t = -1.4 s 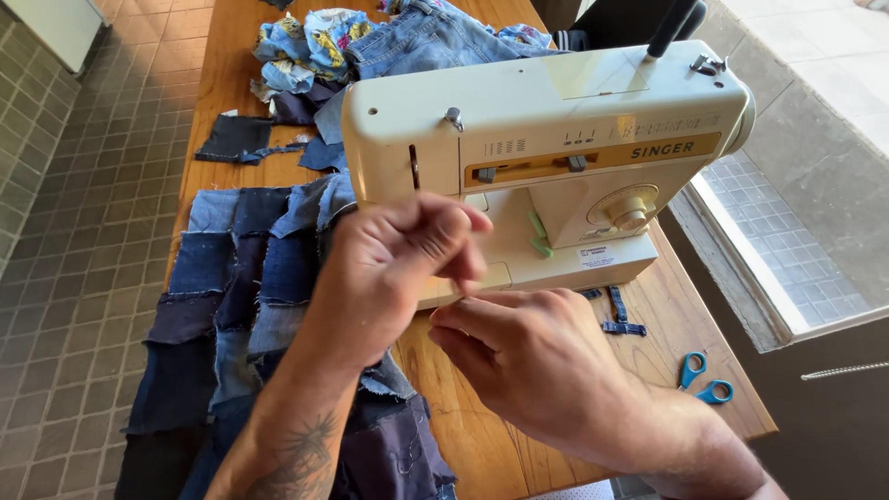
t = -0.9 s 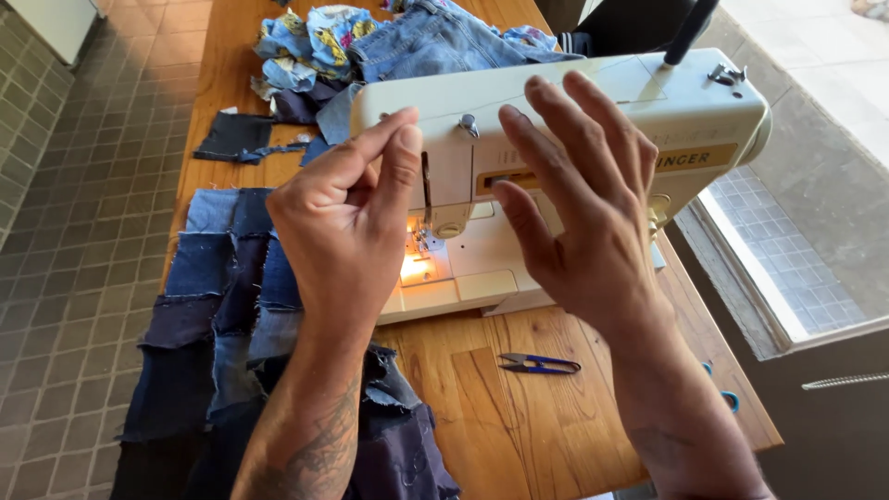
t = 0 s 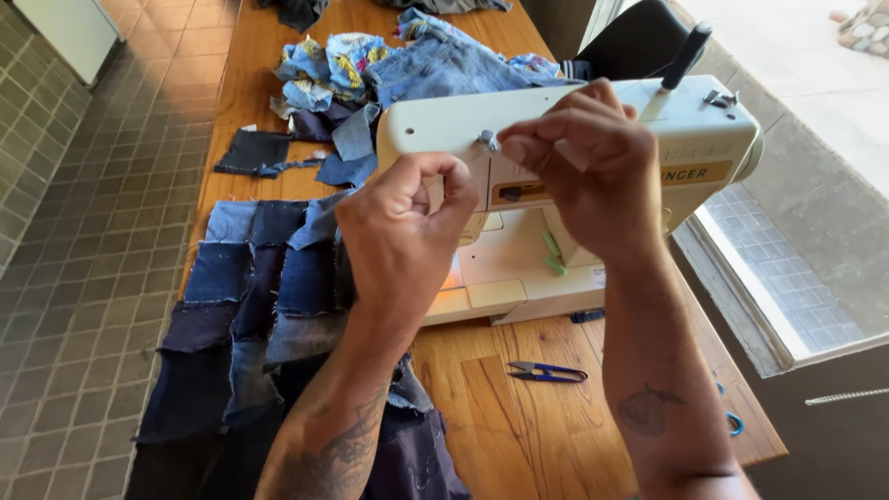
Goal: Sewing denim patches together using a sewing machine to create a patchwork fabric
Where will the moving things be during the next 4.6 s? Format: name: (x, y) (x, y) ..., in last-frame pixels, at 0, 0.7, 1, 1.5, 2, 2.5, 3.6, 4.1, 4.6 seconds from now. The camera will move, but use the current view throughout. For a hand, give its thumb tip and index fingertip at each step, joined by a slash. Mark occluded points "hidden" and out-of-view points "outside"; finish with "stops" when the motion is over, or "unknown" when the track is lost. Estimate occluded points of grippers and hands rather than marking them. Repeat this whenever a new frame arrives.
thin dark sewing thread: (481, 150) (494, 169) (514, 190) (518, 268) (488, 265) (444, 268) (411, 226) (425, 219) (435, 207)
left hand: (457, 170)/(459, 183) (508, 226)/(491, 242) (500, 244)/(512, 243) (474, 267)/(499, 277) (464, 248)/(484, 261) (406, 239)/(418, 249) (398, 234)/(396, 219) (409, 219)/(409, 202) (425, 218)/(423, 203)
right hand: (503, 137)/(505, 135) (505, 134)/(520, 139) (521, 149)/(537, 149) (559, 264)/(557, 254) (531, 292)/(528, 285) (497, 305)/(487, 301) (423, 287)/(435, 209) (432, 237)/(436, 222) (423, 267)/(437, 180)

